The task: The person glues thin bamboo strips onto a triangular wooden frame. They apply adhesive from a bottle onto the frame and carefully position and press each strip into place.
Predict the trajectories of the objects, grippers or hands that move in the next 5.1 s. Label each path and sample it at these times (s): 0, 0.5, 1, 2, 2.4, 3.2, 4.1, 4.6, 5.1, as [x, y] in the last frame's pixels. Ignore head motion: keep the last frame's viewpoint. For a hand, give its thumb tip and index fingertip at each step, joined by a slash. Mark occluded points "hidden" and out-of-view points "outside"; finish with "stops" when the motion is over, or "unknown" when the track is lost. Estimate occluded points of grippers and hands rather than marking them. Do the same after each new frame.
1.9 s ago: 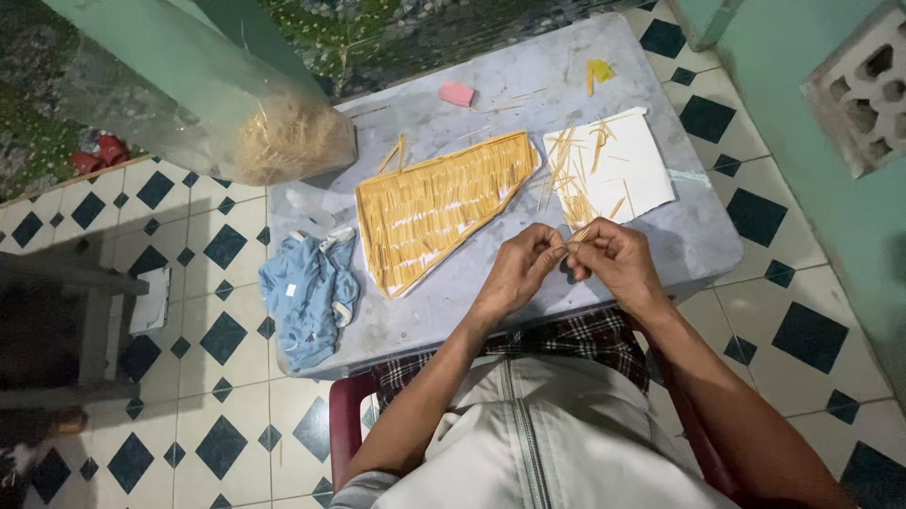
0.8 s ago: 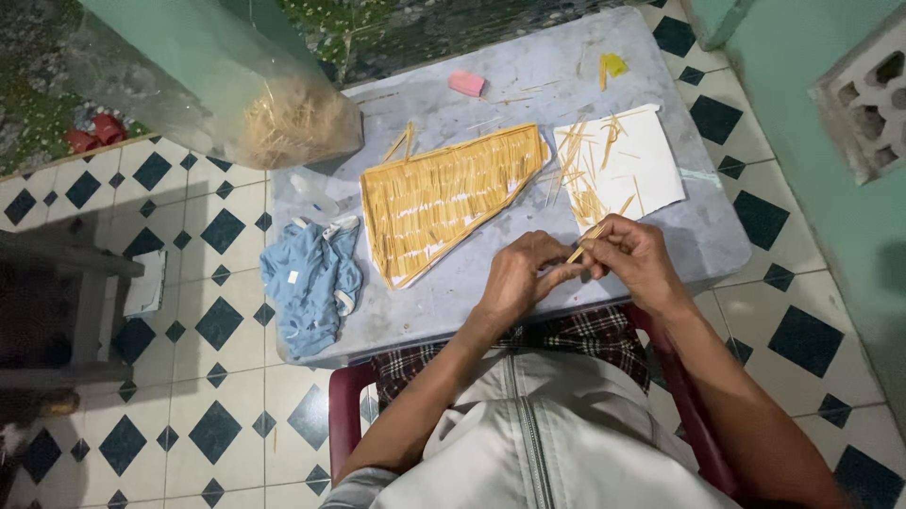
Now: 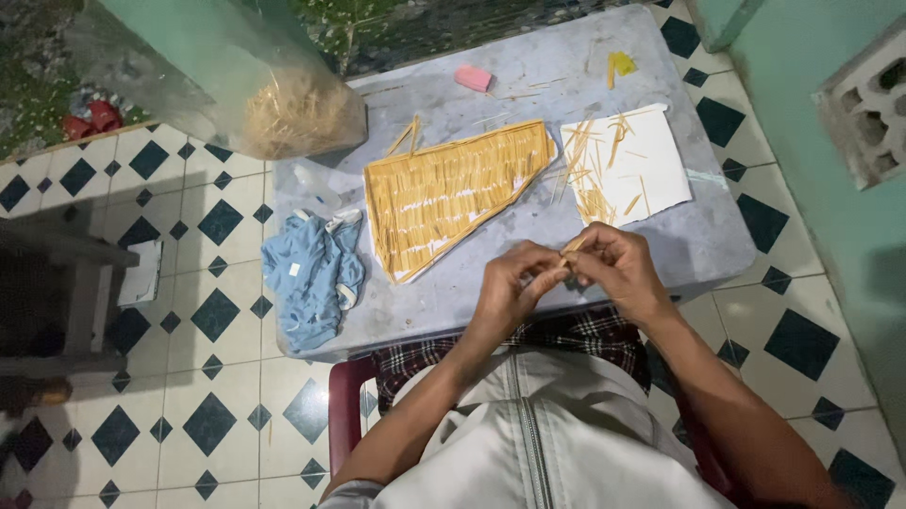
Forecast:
small translucent glue bottle with blue label: [314, 184] [314, 184] [314, 184] [314, 184] [314, 184] [315, 184] [196, 275] [144, 274] [130, 287]
small bunch of thin bamboo strips: [568, 257] [509, 258] [507, 265] [507, 272] [492, 281] [519, 281] [299, 254] [248, 245] [235, 249]
left hand: [569, 272]/[568, 262] [512, 273]/[510, 264] [510, 271]/[511, 266] [506, 278]/[505, 284] [495, 293]/[492, 294] [326, 198]/[316, 185] [178, 300]/[166, 265] [109, 302]/[110, 271] [75, 289]/[76, 286]
right hand: [569, 255]/[572, 256] [512, 259]/[511, 257] [513, 268]/[505, 248] [511, 276]/[508, 271] [499, 282]/[492, 279] [527, 286]/[527, 285] [307, 249]/[316, 250] [255, 242]/[265, 247] [240, 250]/[252, 253]

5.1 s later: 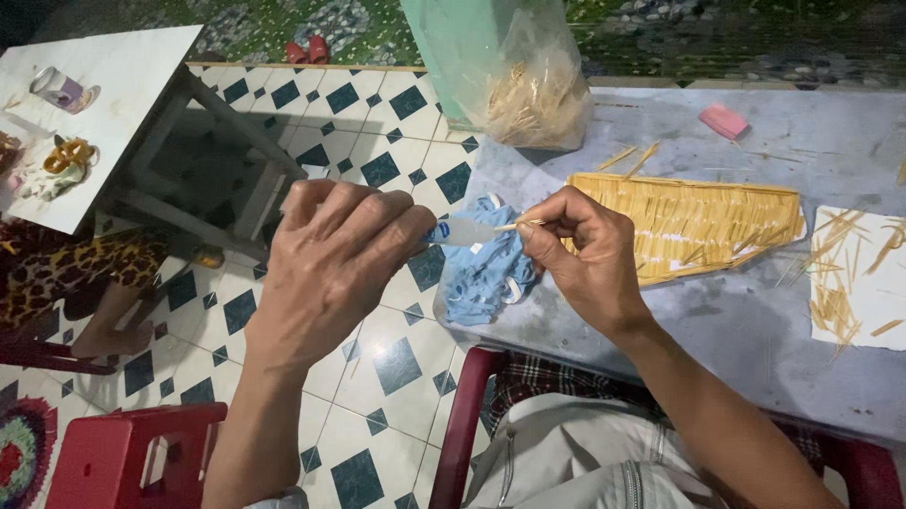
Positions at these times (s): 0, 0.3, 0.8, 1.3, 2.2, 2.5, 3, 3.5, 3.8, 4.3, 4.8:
small translucent glue bottle with blue label: [442, 230] [446, 226] [472, 219] [476, 219] [470, 225] [487, 227] [487, 227] [461, 221] [445, 212] [436, 207] [430, 210]
small bunch of thin bamboo strips: [515, 225] [517, 226] [529, 219] [535, 218] [542, 220] [547, 220] [544, 223] [530, 215] [515, 211] stops
left hand: [417, 219]/[425, 218] [427, 209]/[424, 210] [440, 194]/[447, 203] [431, 184]/[447, 202] [434, 199]/[441, 212] [455, 202]/[465, 210] [451, 200]/[459, 215] [427, 203]/[440, 209] [411, 198]/[425, 205] [406, 195]/[418, 203] [412, 199]/[411, 203]
right hand: [522, 228]/[527, 235] [521, 228]/[524, 234] [534, 221]/[531, 229] [540, 215]/[537, 228] [552, 219]/[546, 231] [553, 220]/[547, 232] [550, 224]/[547, 237] [535, 213]/[535, 226] [520, 209]/[517, 224] [514, 207]/[515, 221] [524, 206]/[521, 218]

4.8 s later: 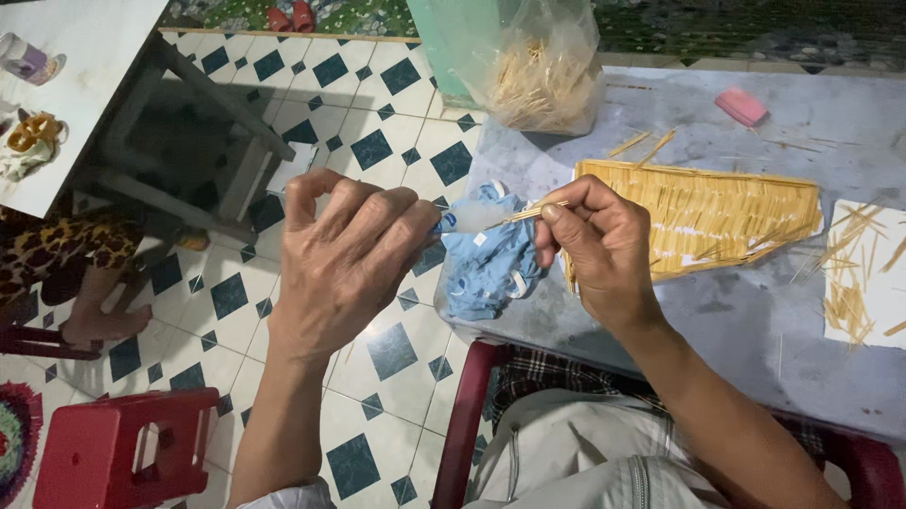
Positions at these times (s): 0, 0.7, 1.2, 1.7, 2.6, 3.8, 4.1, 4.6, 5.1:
small translucent glue bottle with blue label: [452, 221] [458, 227] [475, 222] [453, 221] [461, 232] [486, 241] [510, 246] [495, 240] [494, 249]
small bunch of thin bamboo strips: [535, 211] [533, 213] [538, 211] [530, 217] [551, 211] [553, 198] [532, 208] [542, 206] [543, 203]
left hand: [427, 204]/[426, 209] [442, 224]/[438, 217] [454, 213]/[449, 218] [440, 238]/[430, 215] [453, 255]/[442, 222] [482, 259]/[477, 243] [494, 259]/[501, 258] [485, 256]/[477, 243] [499, 259]/[483, 244]
right hand: [547, 207]/[543, 219] [546, 208]/[545, 220] [546, 207]/[542, 220] [559, 209]/[554, 222] [561, 215]/[563, 215] [579, 196]/[576, 208] [566, 202]/[564, 215] [571, 205]/[568, 216] [578, 207]/[574, 207]

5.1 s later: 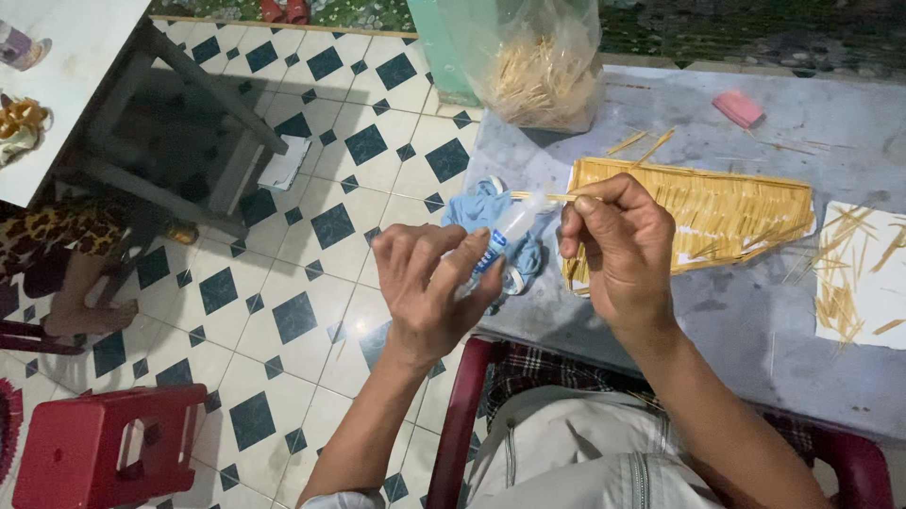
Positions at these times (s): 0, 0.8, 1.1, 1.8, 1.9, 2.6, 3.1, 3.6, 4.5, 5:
small translucent glue bottle with blue label: [500, 240] [513, 248] [497, 240] [475, 249] [478, 249] [475, 247] [487, 258] stops
small bunch of thin bamboo strips: [548, 197] [549, 203] [564, 201] [568, 204] [565, 207] [582, 251] [611, 257] [587, 263] [639, 274] [603, 332]
left hand: [503, 251]/[488, 236] [526, 257]/[508, 240] [516, 247]/[497, 229] [478, 259]/[465, 242] [480, 260]/[470, 243] [503, 274]/[487, 236] [619, 281]/[611, 262] [621, 269]/[617, 263] [626, 257]/[626, 263] [591, 330]/[583, 336]
right hand: [583, 201]/[579, 201] [576, 211]/[579, 205] [585, 212]/[582, 204] [600, 213]/[598, 207] [600, 212]/[598, 207] [608, 249]/[603, 243] [645, 267]/[641, 261] [610, 267]/[599, 282] [642, 284]/[649, 272] [614, 339]/[617, 340]

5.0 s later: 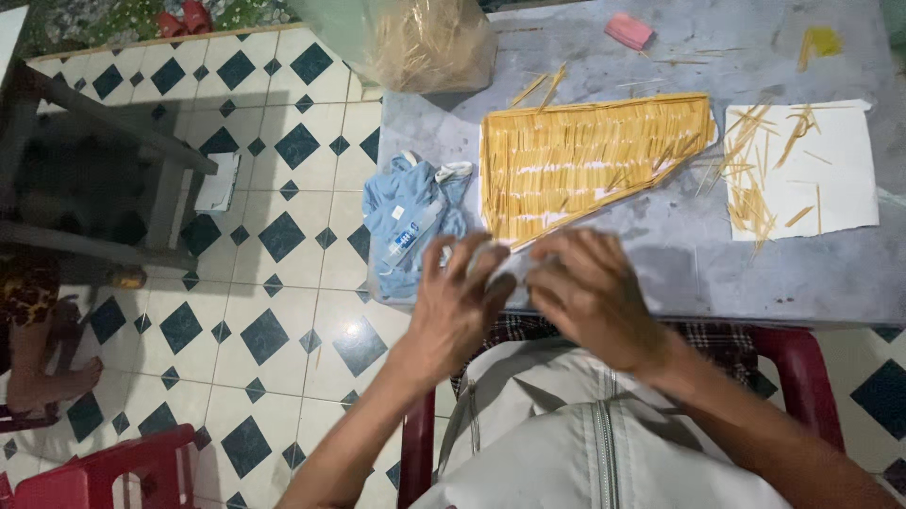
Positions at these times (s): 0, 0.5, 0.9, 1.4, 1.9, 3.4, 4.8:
small bunch of thin bamboo strips: [520, 280] [520, 300] [522, 283] [528, 249] [520, 224] stops
left hand: [508, 281]/[500, 288] [508, 297]/[504, 304] [513, 286]/[507, 291] [516, 247]/[515, 253] [513, 235]/[516, 233] [520, 233]/[516, 236] [508, 241]/[508, 240]
right hand: [532, 284]/[534, 284] [522, 293]/[532, 296] [524, 272]/[540, 274] [545, 250]/[543, 242] [576, 241]/[567, 230] [540, 235]/[532, 226] [537, 234]/[528, 224]

